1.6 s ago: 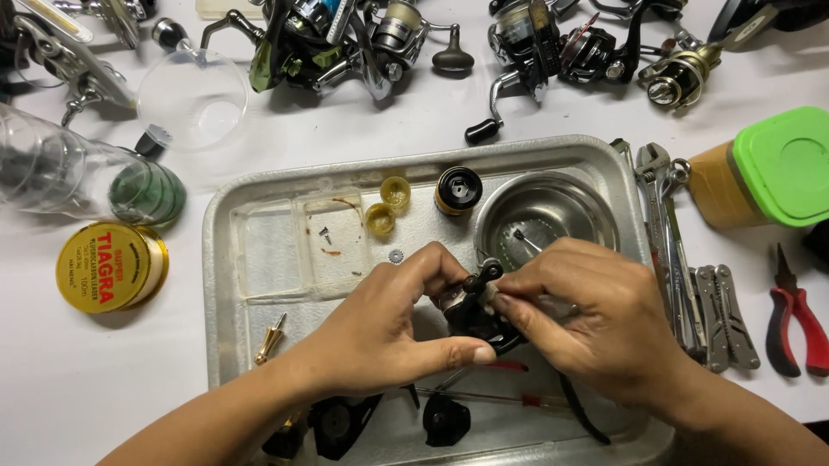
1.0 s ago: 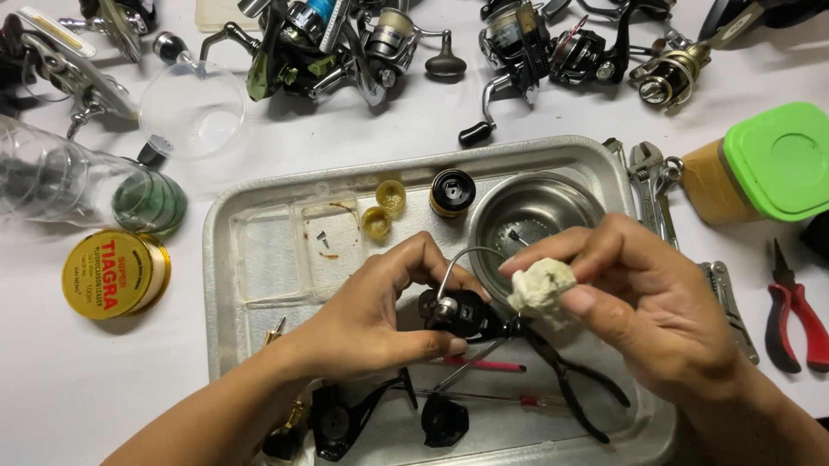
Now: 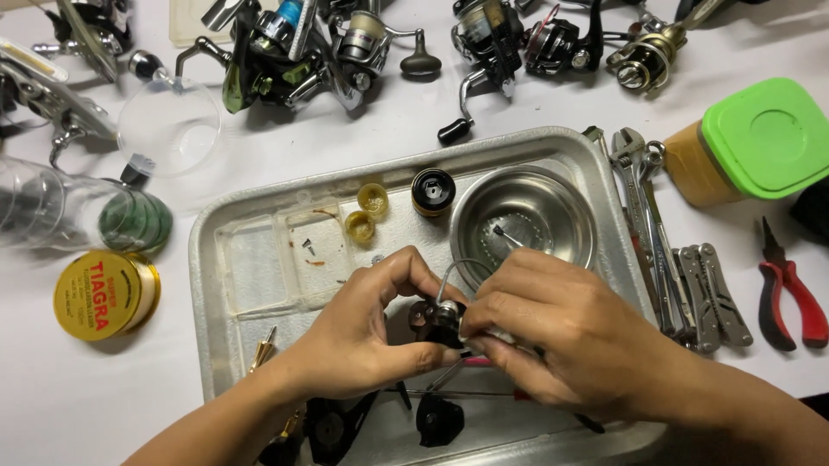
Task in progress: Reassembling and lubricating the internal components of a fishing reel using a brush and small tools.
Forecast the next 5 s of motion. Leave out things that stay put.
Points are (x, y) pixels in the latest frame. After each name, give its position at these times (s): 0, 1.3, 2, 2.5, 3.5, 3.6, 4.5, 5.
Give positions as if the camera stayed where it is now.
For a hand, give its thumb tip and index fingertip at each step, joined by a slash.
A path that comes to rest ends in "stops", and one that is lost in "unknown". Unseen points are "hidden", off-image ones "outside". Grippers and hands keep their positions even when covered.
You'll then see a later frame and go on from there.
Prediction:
black reel rotor with wire bail: (442, 322) (450, 317) (462, 311) (477, 306) (501, 294) (495, 300) (493, 302) (484, 293)
crumpled white tissue: (482, 339) (485, 382) stops
left hand: (457, 355)/(436, 306) (461, 360)/(433, 249) (455, 341)/(438, 233) (418, 274)/(445, 229) (416, 289)/(418, 261) (422, 292)/(421, 267) (432, 290)/(416, 269) (409, 278)/(450, 246)
right hand: (480, 334)/(471, 331) (457, 361)/(461, 287) (456, 352)/(467, 282) (471, 348)/(476, 273) (468, 330)/(523, 269) (464, 337)/(515, 275) (461, 339)/(509, 274) (471, 313)/(501, 277)

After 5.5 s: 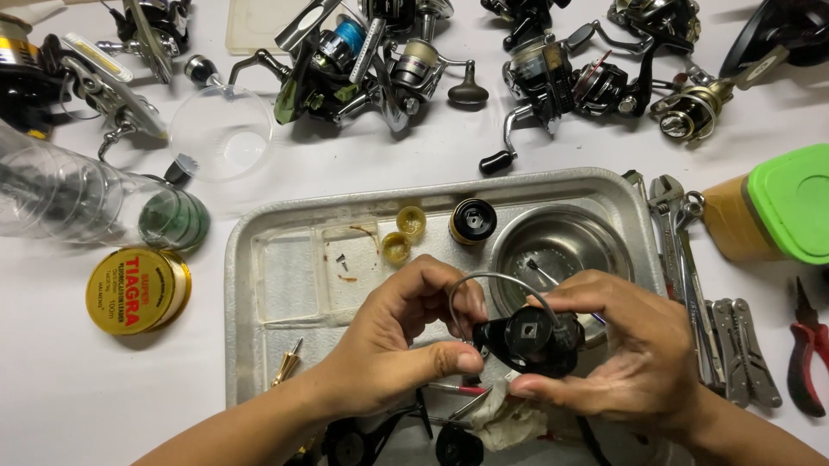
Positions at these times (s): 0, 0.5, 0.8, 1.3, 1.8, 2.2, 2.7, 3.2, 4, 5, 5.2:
black reel rotor with wire bail: (528, 337) (531, 332) (545, 318) (529, 333) (508, 357) (486, 331) (477, 313) (475, 309) (472, 307) (480, 306) (485, 321)
left hand: (478, 361)/(464, 312) (474, 337)/(464, 330) (469, 338)/(466, 344) (441, 278)/(460, 269) (523, 427)/(529, 304) (467, 323)/(493, 282) (506, 384)/(479, 283) (510, 407)/(478, 282) (503, 375)/(471, 290) (504, 385)/(484, 264) (506, 394)/(503, 257)
right hand: (514, 394)/(548, 302) (513, 378)/(546, 305) (528, 352)/(545, 275) (546, 358)/(523, 280) (534, 334)/(524, 307) (526, 351)/(505, 341) (526, 346)/(521, 320) (534, 355)/(519, 333) (532, 347)/(524, 331) (533, 374)/(525, 352) (561, 360)/(568, 306)

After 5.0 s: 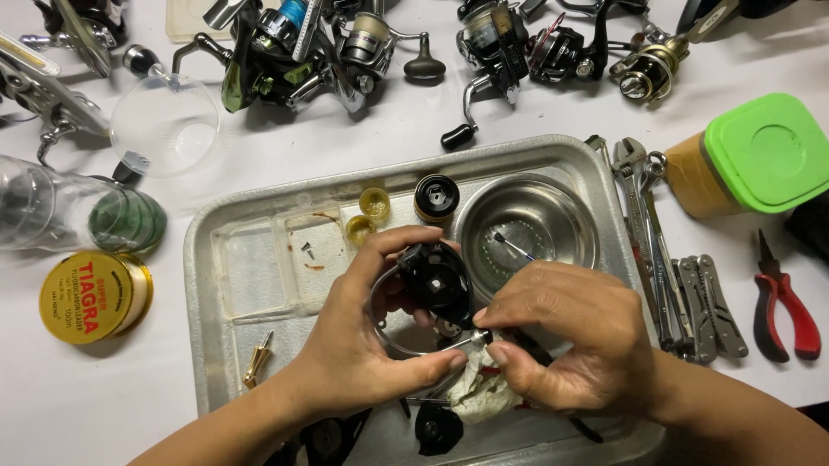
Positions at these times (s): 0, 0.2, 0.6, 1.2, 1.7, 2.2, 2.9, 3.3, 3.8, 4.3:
black reel rotor with wire bail: (435, 281) (441, 296) (464, 339) (475, 319) (452, 294) (451, 302) (485, 276) (462, 336) (425, 286) (427, 287)
left hand: (464, 358)/(438, 238) (466, 366)/(457, 229) (473, 413)/(482, 261) (451, 368)/(485, 266) (402, 289)/(459, 244) (400, 287)/(475, 268) (448, 329)/(457, 309) (459, 407)/(479, 277) (449, 331)/(432, 251) (465, 332)/(442, 285)
right hand: (489, 344)/(484, 323) (516, 327)/(521, 273) (487, 319)/(481, 290) (503, 293)/(512, 270) (485, 321)/(510, 295) (490, 318)/(514, 291) (529, 269)/(540, 244) (489, 303)/(495, 282) (484, 335)/(467, 303) (489, 325)/(478, 315)

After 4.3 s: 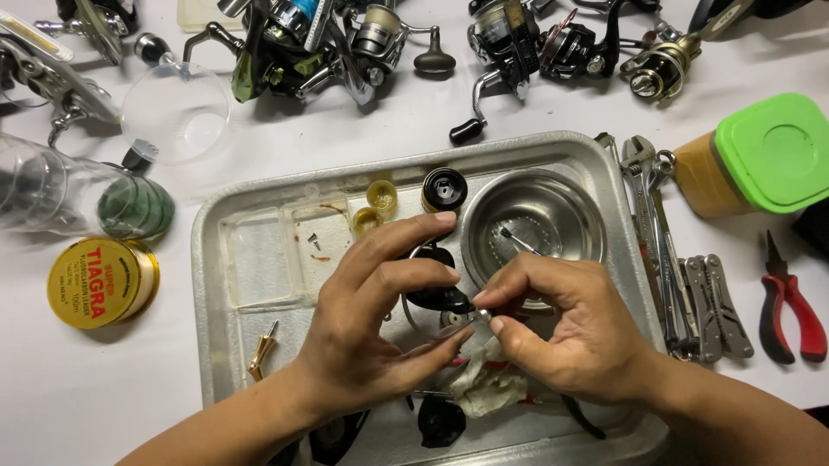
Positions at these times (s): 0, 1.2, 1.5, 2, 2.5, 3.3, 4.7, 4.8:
left hand: (471, 323)/(449, 276) (466, 325)/(433, 255) stops
right hand: (494, 319)/(483, 309) (477, 331)/(481, 301) (479, 327)/(485, 300) (481, 331)/(487, 303) stops

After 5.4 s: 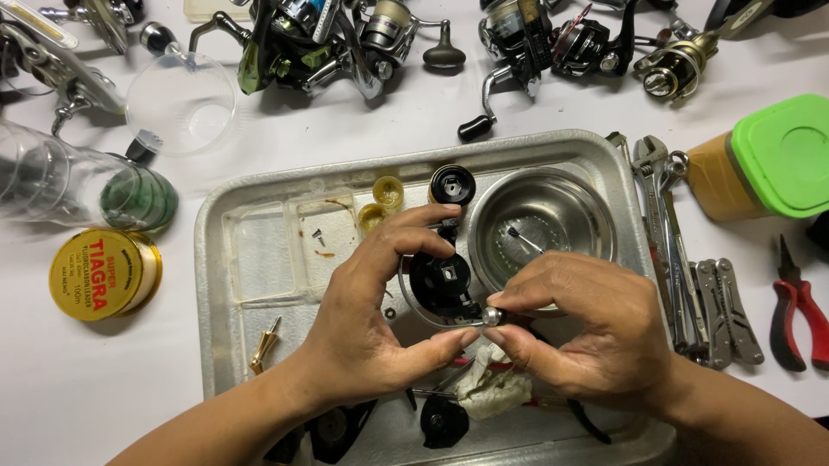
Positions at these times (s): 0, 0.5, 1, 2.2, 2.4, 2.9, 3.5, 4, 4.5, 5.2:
black reel rotor with wire bail: (440, 278) (440, 280) (441, 281) (438, 277) (440, 279) (436, 284) (433, 284) (448, 295) (456, 292) (456, 292)
left hand: (472, 330)/(448, 254) (470, 330)/(447, 254) (472, 332)/(448, 256) (471, 330)/(445, 258) (473, 335)/(448, 263) (471, 336)/(446, 259) (461, 320)/(446, 240) (419, 266)/(447, 231) (420, 263)/(440, 239) (461, 313)/(449, 255)
right hand: (489, 332)/(498, 307) (489, 330)/(498, 305) (489, 330)/(498, 305) (490, 336)/(490, 309) (496, 330)/(490, 314) (487, 337)/(489, 312) (491, 312)/(488, 285) (521, 294)/(515, 272) (535, 284)/(519, 258) (523, 322)/(514, 290)

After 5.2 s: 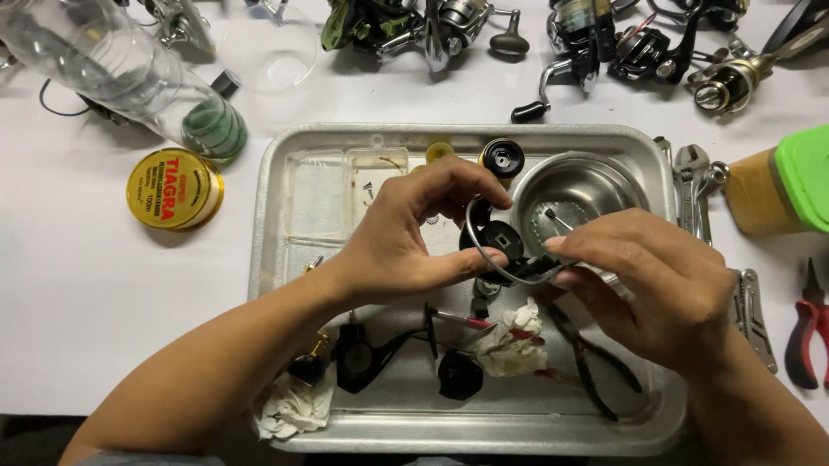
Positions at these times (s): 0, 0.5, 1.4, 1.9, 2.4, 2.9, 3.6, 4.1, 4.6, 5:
black reel rotor with wire bail: (497, 246) (514, 219) (458, 231) (470, 226) stops
left hand: (503, 258)/(503, 203) (307, 222)/(328, 233) (119, 326)/(130, 336) (109, 399)/(140, 406) (140, 336)/(168, 327) (202, 310)/(199, 307) (208, 314)/(215, 307) (220, 302)/(215, 274) (315, 300)/(312, 272) (417, 269)/(397, 273)
right hand: (560, 273)/(556, 244) (558, 260)/(565, 248) (454, 262)/(465, 257) (462, 275)/(475, 253) (621, 326)/(645, 310) (601, 325)/(612, 331) (600, 323)/(607, 328) (608, 329)/(613, 335) (595, 336)/(604, 341) (652, 340)/(660, 311)

